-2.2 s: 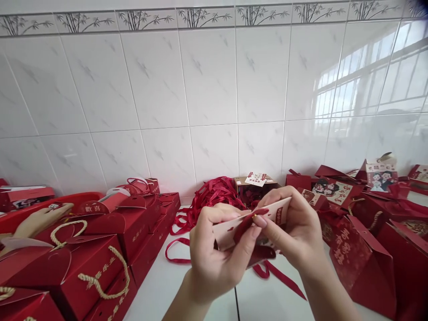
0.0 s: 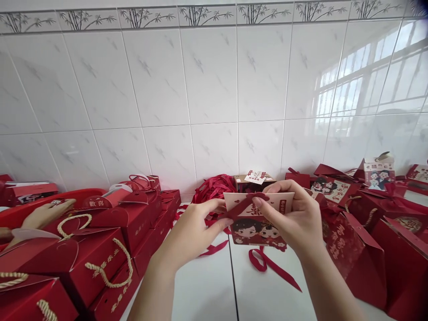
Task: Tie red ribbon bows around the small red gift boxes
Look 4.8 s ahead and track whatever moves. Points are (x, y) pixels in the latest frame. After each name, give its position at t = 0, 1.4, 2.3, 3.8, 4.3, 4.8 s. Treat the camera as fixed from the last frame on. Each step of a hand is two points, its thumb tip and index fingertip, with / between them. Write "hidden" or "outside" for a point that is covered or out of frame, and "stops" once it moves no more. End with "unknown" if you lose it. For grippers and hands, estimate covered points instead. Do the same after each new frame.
red gift box with cartoon couple: (259, 220) (262, 241) (259, 229) (241, 246) (236, 255) (318, 178)
short red strap handle: (234, 210) (222, 240) (236, 258) (237, 224) (228, 203) hidden
left hand: (231, 217)/(236, 210) (234, 234)/(241, 231) (243, 247)/(252, 243) (240, 228)/(234, 203) (222, 213)/(212, 191) (222, 205)/(206, 187)
right hand: (255, 201)/(267, 199) (254, 244)/(264, 241) (261, 241)/(277, 245) (248, 226)/(265, 221) (252, 217)/(254, 224) (351, 178)/(371, 159)

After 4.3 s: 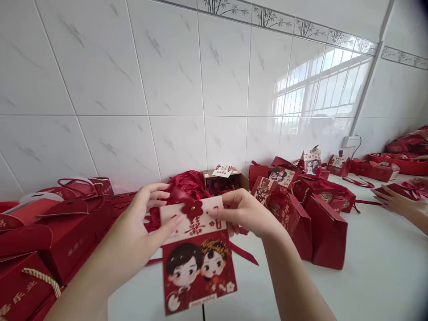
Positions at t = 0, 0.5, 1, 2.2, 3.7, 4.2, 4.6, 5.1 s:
red gift box with cartoon couple: (196, 254) (270, 170) (278, 177) stops
red gift box with calligraphy and flowers: (290, 218) (290, 218) (289, 222) (198, 249) hidden hidden hidden (188, 249)
tan strap handle: hidden hidden hidden hidden (222, 222) (222, 222) (224, 207) (220, 213)
left hand: (178, 213)/(169, 191) (178, 205)/(163, 188) (181, 212)/(172, 194) (173, 200)/(185, 193) unknown
right hand: (210, 212)/(213, 219) (289, 168)/(302, 152) (290, 203)/(287, 184) (209, 195)/(211, 203) (223, 211)/(225, 217) (230, 224)/(231, 222) (224, 200)/(223, 198) (219, 197)/(214, 192)

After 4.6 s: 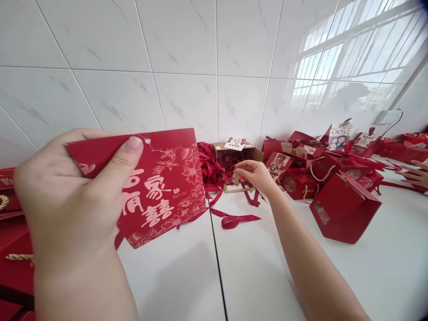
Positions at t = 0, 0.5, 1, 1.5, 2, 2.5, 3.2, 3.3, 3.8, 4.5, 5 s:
red gift box with calligraphy and flowers: hidden (204, 215) (240, 227) (261, 238) (205, 212) (218, 211) (231, 196) (229, 196) (236, 189) (239, 181) (217, 209)
tan strap handle: (237, 177) (243, 180) (254, 204) (283, 208) hidden (231, 225) (237, 205) (235, 206) (220, 200) (195, 164) (157, 251)
right hand: (236, 171)/(234, 169) (240, 163)/(233, 158) (267, 179)/(274, 179) (289, 175)/(283, 185) (352, 170)/(348, 173) (239, 184)/(237, 188) (242, 189)/(246, 180) (239, 197)/(246, 184) (243, 180)/(261, 185) (247, 162)/(264, 171) (226, 237)/(249, 233)

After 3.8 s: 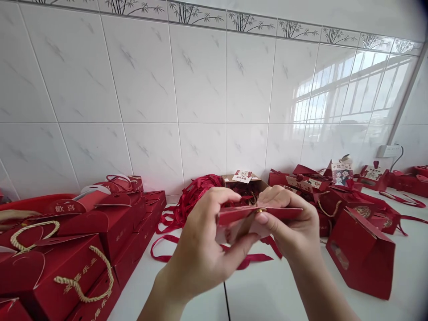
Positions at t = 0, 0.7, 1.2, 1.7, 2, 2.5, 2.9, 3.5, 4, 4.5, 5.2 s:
red gift box with calligraphy and flowers: (251, 220) (254, 214) (238, 236) (246, 233) (245, 233) (243, 222) (246, 216) (249, 213) (253, 215) (253, 214) (247, 225)
tan strap handle: (242, 227) (222, 201) (205, 259) (218, 272) (219, 269) (221, 240) (223, 241) (222, 232) (222, 243) (222, 238) (218, 214)
left hand: (246, 230)/(240, 200) (205, 204)/(204, 210) (217, 201)/(199, 195) (245, 230)/(242, 235) (240, 237)/(244, 229) (240, 241)/(249, 228) (241, 243)/(241, 231) (236, 235)/(241, 216) (240, 246)/(245, 221) (240, 242)/(240, 202) (238, 217)/(230, 199)
right hand: (256, 214)/(270, 219) (257, 198)/(272, 206) (245, 260)/(263, 256) (246, 256)/(261, 256) (246, 255)/(260, 254) (247, 242)/(254, 240) (247, 239)/(253, 238) (249, 237)/(268, 241) (257, 239)/(273, 252) (252, 235)/(271, 243) (241, 214)/(252, 217)

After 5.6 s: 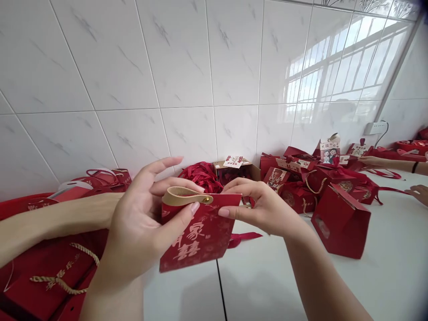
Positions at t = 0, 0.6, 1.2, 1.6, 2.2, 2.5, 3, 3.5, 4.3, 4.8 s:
red gift box with calligraphy and flowers: (199, 230) (275, 138) (273, 156) stops
white bride and groom card: hidden (272, 205) (270, 206) (260, 181) (206, 214) (186, 212) (196, 209) (179, 181) (221, 195) (231, 193)
red gift box with window: (341, 221) (341, 221) (341, 221) (341, 221) (341, 221) (341, 221) (298, 221) hidden (227, 275) (218, 244)
left hand: (198, 204)/(185, 163) (163, 192)/(142, 174) (155, 194)/(127, 181) (182, 194)/(183, 176) (201, 201)/(200, 182) (165, 202)/(158, 177) (168, 199)/(178, 180) (161, 192)/(155, 168) (195, 242)/(204, 178) (214, 182)/(214, 173)
right hand: (217, 215)/(216, 209) (304, 151)/(310, 144) (272, 191)/(275, 191) (265, 178)/(268, 167) (266, 187)/(257, 164) (332, 195)/(364, 176) (320, 191)/(319, 192) (227, 211)/(234, 213) (233, 199)/(237, 203) (244, 179)/(259, 175)

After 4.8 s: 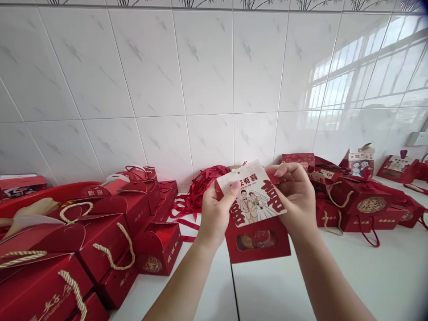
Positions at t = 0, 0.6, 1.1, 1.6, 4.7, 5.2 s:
white bride and groom card: (251, 194) (238, 194) (238, 196) (238, 197) hidden hidden
red gift box with window: (257, 223) (241, 220) (242, 221) (242, 222) hidden hidden
red ribbon strip: hidden hidden hidden hidden (272, 202) (270, 226)
left hand: (238, 182)/(237, 175) (232, 181)/(221, 175) (234, 183)/(225, 179) (234, 183)/(225, 177) unknown
right hand: (266, 182)/(280, 180) (261, 175)/(246, 163) (251, 180)/(244, 168) (251, 180)/(243, 174) (269, 182)/(268, 184) (266, 198)/(267, 198)

